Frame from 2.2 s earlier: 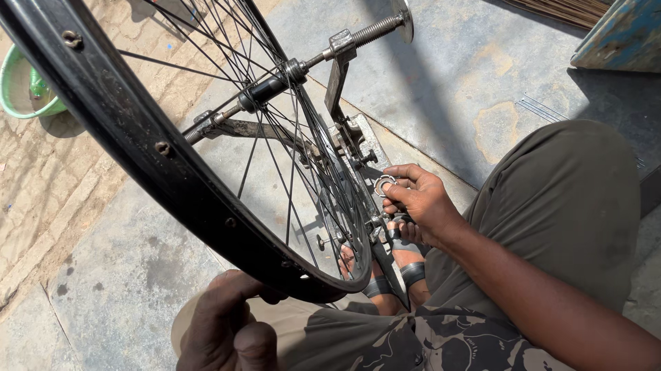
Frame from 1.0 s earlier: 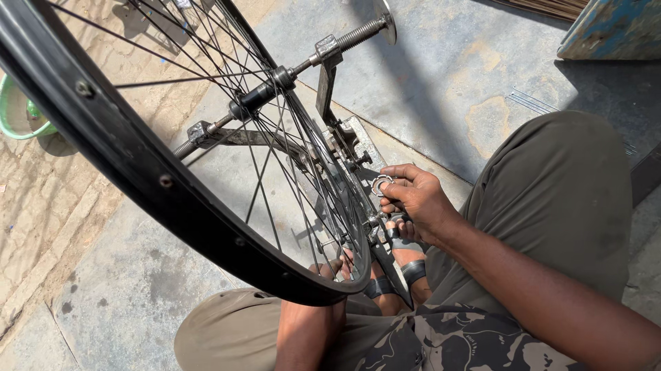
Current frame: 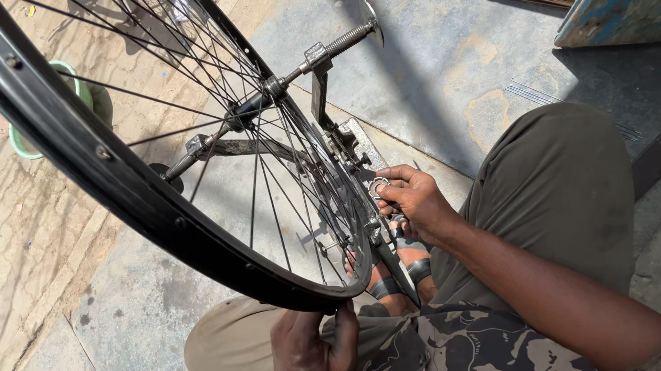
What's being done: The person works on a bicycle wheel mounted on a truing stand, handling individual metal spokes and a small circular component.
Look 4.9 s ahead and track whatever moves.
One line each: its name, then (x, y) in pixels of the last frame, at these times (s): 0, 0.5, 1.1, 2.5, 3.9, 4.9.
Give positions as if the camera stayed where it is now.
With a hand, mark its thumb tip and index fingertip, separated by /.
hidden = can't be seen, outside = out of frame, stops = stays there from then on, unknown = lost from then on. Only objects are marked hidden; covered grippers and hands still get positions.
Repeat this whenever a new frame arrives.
left hand: (344, 305)/(342, 287) (351, 302)/(335, 277) (357, 302)/(329, 270) (366, 286)/(349, 265) (358, 298)/(348, 288) (328, 192)/(319, 174)

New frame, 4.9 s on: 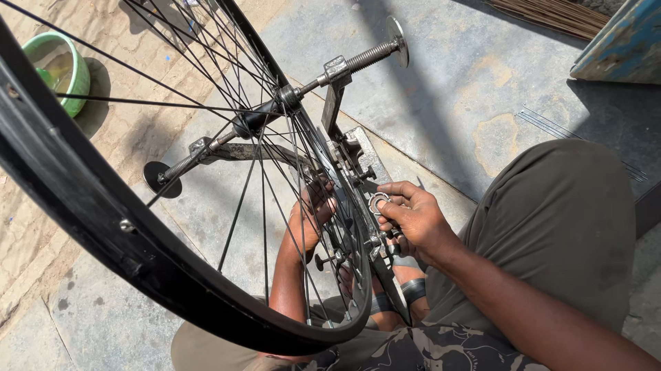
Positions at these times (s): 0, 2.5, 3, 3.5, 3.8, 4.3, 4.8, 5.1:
black spoked bicycle wheel: (264, 112) hidden hidden (284, 119) (261, 118) (255, 117) stops
round metal spoke wrench: (379, 203) hidden hidden hidden hidden (332, 286) (334, 289) (328, 298)

